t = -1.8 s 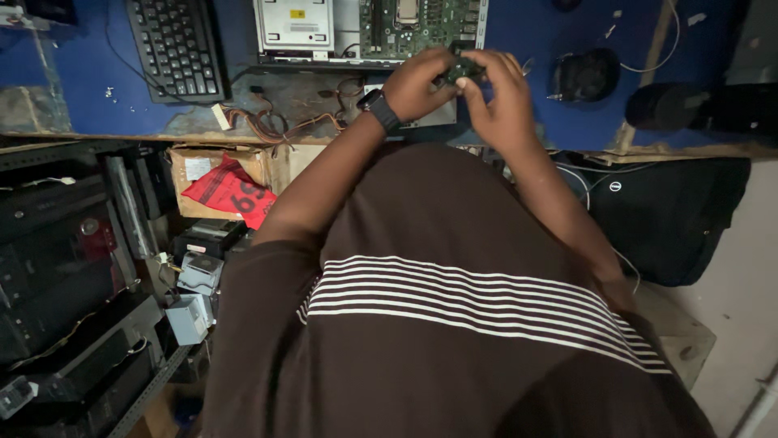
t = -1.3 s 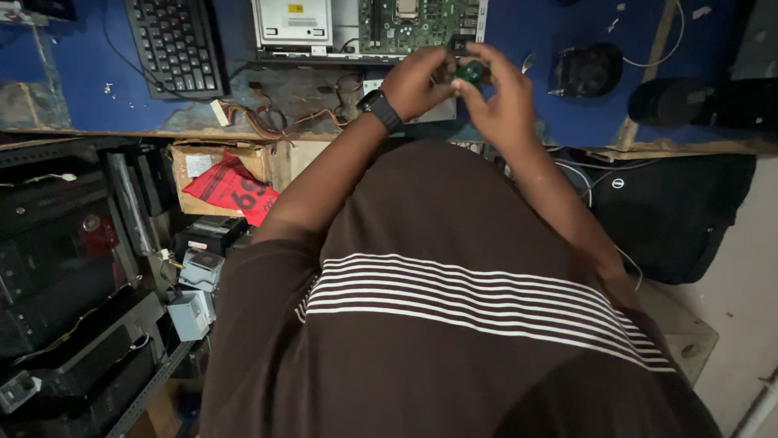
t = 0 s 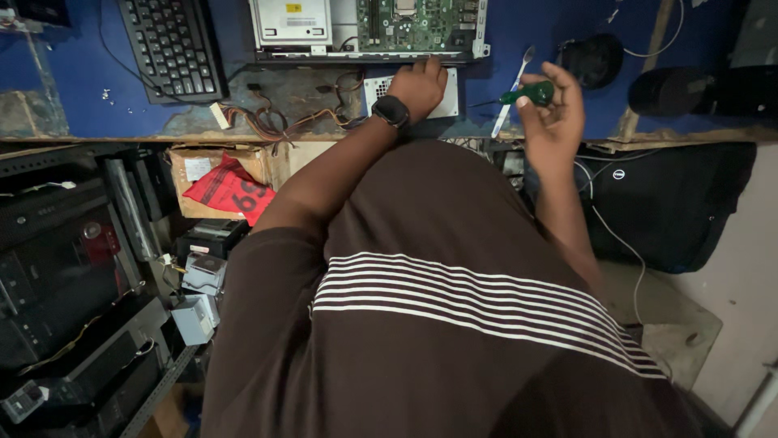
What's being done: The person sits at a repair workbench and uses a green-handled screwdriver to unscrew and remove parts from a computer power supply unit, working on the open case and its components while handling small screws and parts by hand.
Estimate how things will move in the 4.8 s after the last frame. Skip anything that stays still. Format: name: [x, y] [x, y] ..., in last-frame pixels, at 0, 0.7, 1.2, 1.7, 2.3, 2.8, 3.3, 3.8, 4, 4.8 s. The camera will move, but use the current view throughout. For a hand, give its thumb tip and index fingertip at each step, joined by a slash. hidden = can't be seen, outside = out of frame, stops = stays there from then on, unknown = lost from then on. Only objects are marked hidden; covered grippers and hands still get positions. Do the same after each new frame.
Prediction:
green-handled screwdriver: [518, 96] [493, 95] [477, 111] [491, 101] [477, 97] [464, 97] [451, 97] [452, 91] [442, 93] [445, 90]
left hand: [437, 82]/[438, 69] [187, 113]/[187, 116] [123, 101]/[124, 108] [136, 109]/[132, 110] [298, 95]/[296, 85] [350, 113]/[351, 106] [364, 114]/[368, 106] [391, 102]/[396, 93] [415, 103]/[420, 91] [426, 90]/[432, 80]
right hand: [522, 99]/[547, 66] [499, 92]/[515, 65] [486, 108]/[500, 84] [511, 89]/[520, 73] [490, 98]/[503, 81] [474, 101]/[485, 84] [464, 103]/[462, 89] [466, 89]/[469, 73] [453, 95]/[452, 89] [447, 73]/[448, 97]

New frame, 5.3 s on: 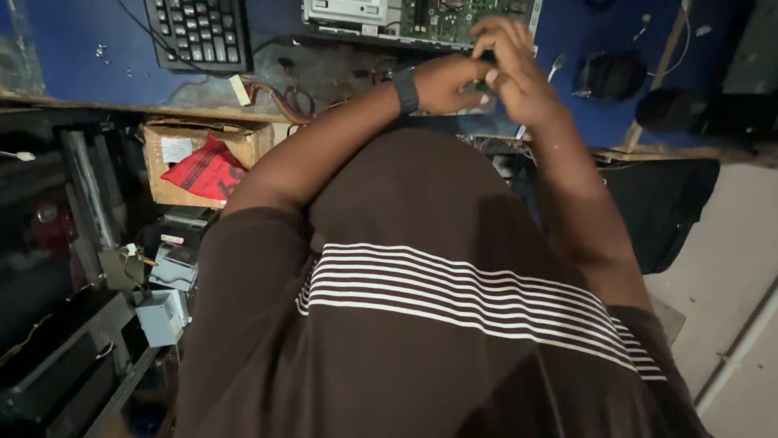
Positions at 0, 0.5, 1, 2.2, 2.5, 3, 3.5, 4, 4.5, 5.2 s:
green-handled screwdriver: [485, 85] [493, 71] [497, 64] [489, 83] [491, 80] [498, 79] [498, 76] [515, 74] [532, 78] [565, 109]
left hand: [479, 102]/[491, 82] [501, 84]/[500, 58] [490, 83]/[486, 58] [481, 89]/[485, 64] [475, 86]/[478, 65] [480, 89]/[484, 64] [482, 89]/[484, 58] [484, 92]/[494, 62] [476, 88]/[487, 59] [452, 86]/[451, 78]
right hand: [486, 77]/[480, 53] [493, 78]/[507, 67] [495, 82]/[522, 67] [502, 91]/[498, 68] [493, 91]/[501, 65] [501, 88]/[506, 65] [507, 90]/[510, 58] [505, 84]/[511, 43] [524, 77]/[537, 55] [571, 101]/[594, 77]

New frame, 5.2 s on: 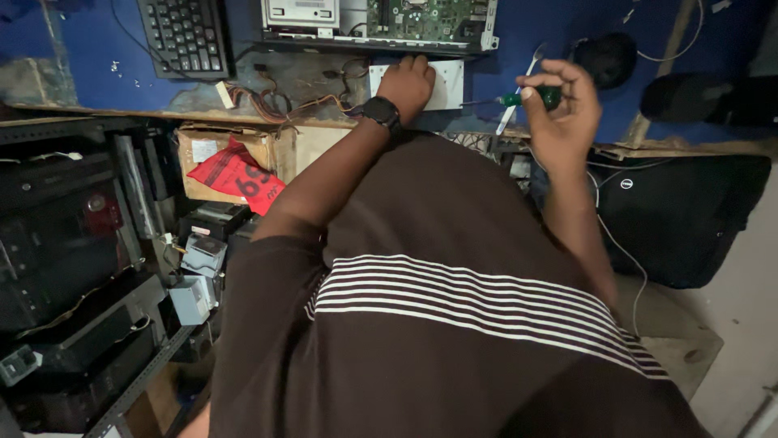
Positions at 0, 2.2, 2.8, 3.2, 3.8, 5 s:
green-handled screwdriver: [519, 99] [499, 113] [495, 88] [471, 85] [449, 87] [453, 68]
right hand: [526, 90]/[545, 63] [540, 74]/[528, 85] [503, 94]/[515, 84] [471, 91]/[485, 75] [449, 94]/[453, 81] [454, 52]/[454, 42]

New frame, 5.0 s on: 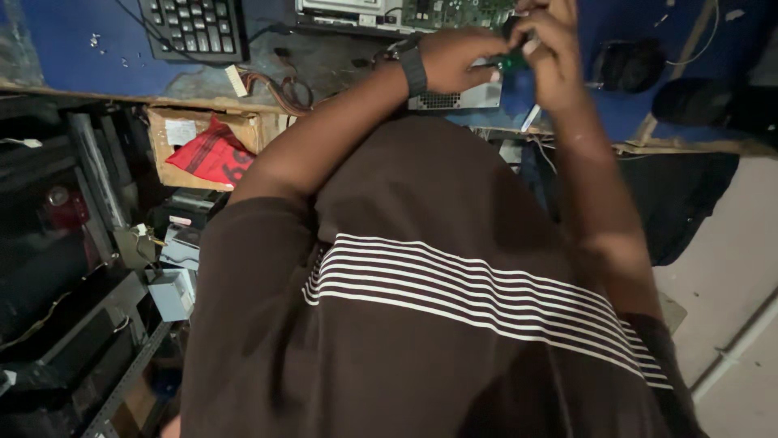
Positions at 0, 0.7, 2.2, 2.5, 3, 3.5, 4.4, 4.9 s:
green-handled screwdriver: [508, 62] [511, 67] [504, 52] [508, 49] [515, 35] [503, 58] [483, 32] [490, 36]
left hand: [493, 74]/[503, 54] [500, 86]/[508, 66] [507, 72]/[507, 48] [509, 70]/[516, 58] [518, 53]/[508, 31] [511, 66]/[514, 46] [498, 46]/[492, 20] [497, 57]/[497, 34]
right hand: [526, 49]/[523, 38] [534, 44]/[524, 59] [544, 32]/[527, 61] [557, 20]/[539, 60] outside/[540, 29] [532, 34]/[525, 51] [496, 16]/[505, 15] [512, 73]/[505, 46]

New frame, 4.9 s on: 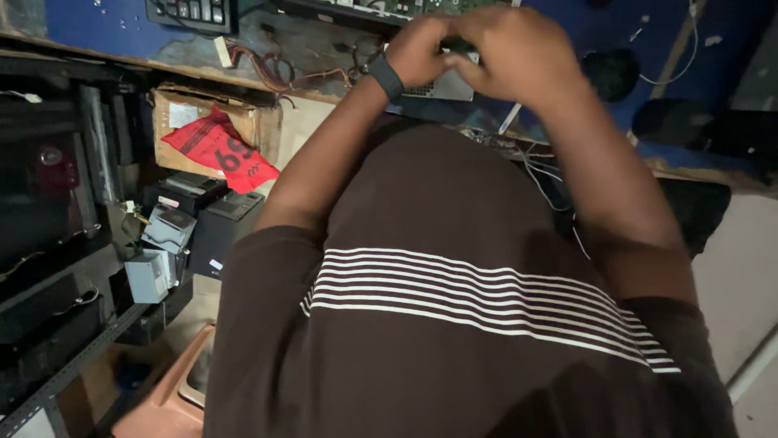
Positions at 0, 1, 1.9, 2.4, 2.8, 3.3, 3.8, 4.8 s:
green-handled screwdriver: [452, 34] [463, 41] [450, 47] [446, 44] [444, 42] [439, 40] [375, 65] [368, 73]
left hand: [464, 60]/[465, 38] [457, 59]/[461, 35] [452, 65]/[461, 41] [454, 63]/[462, 37] [460, 64]/[462, 39] [461, 52]/[457, 41] [406, 64]/[399, 60] [398, 75]/[394, 74]
right hand: [460, 61]/[454, 34] [453, 51]/[473, 26] [454, 64]/[460, 29] [460, 67]/[447, 36] [480, 54]/[463, 42] [469, 80]/[465, 55] [445, 67]/[449, 63] [448, 66]/[451, 62]

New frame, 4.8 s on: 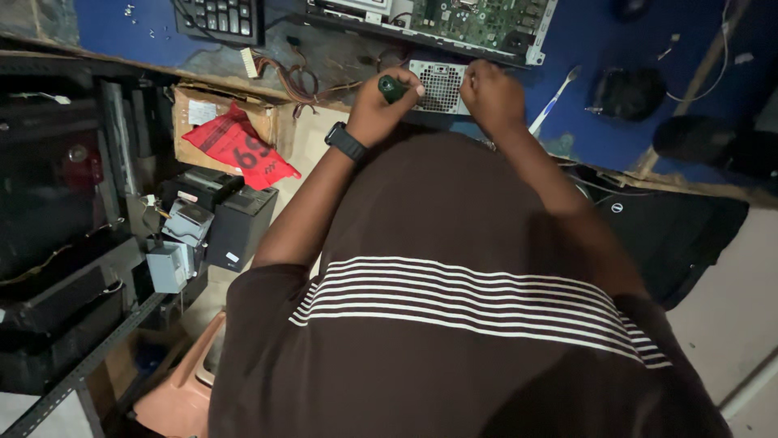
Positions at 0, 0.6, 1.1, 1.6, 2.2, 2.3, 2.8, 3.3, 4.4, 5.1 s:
green-handled screwdriver: [390, 89] [379, 79] [365, 63] [373, 54] [380, 55] [382, 54] [386, 57] [385, 55] [506, 84] [504, 85]
left hand: [420, 92]/[416, 90] [408, 84]/[405, 83] [395, 70]/[392, 69] [400, 62]/[399, 60] [407, 63]/[405, 63] [409, 62]/[406, 63] [412, 65]/[409, 65] [412, 64]/[409, 65] [491, 89]/[508, 76] [489, 88]/[500, 76]
right hand: [468, 78]/[472, 74] [468, 86]/[469, 76] [472, 85]/[477, 79] [467, 86]/[469, 76] [471, 84]/[475, 79] [471, 84]/[473, 79] [465, 82]/[468, 78] [469, 84]/[473, 80] [497, 85]/[516, 64] [493, 85]/[512, 64]

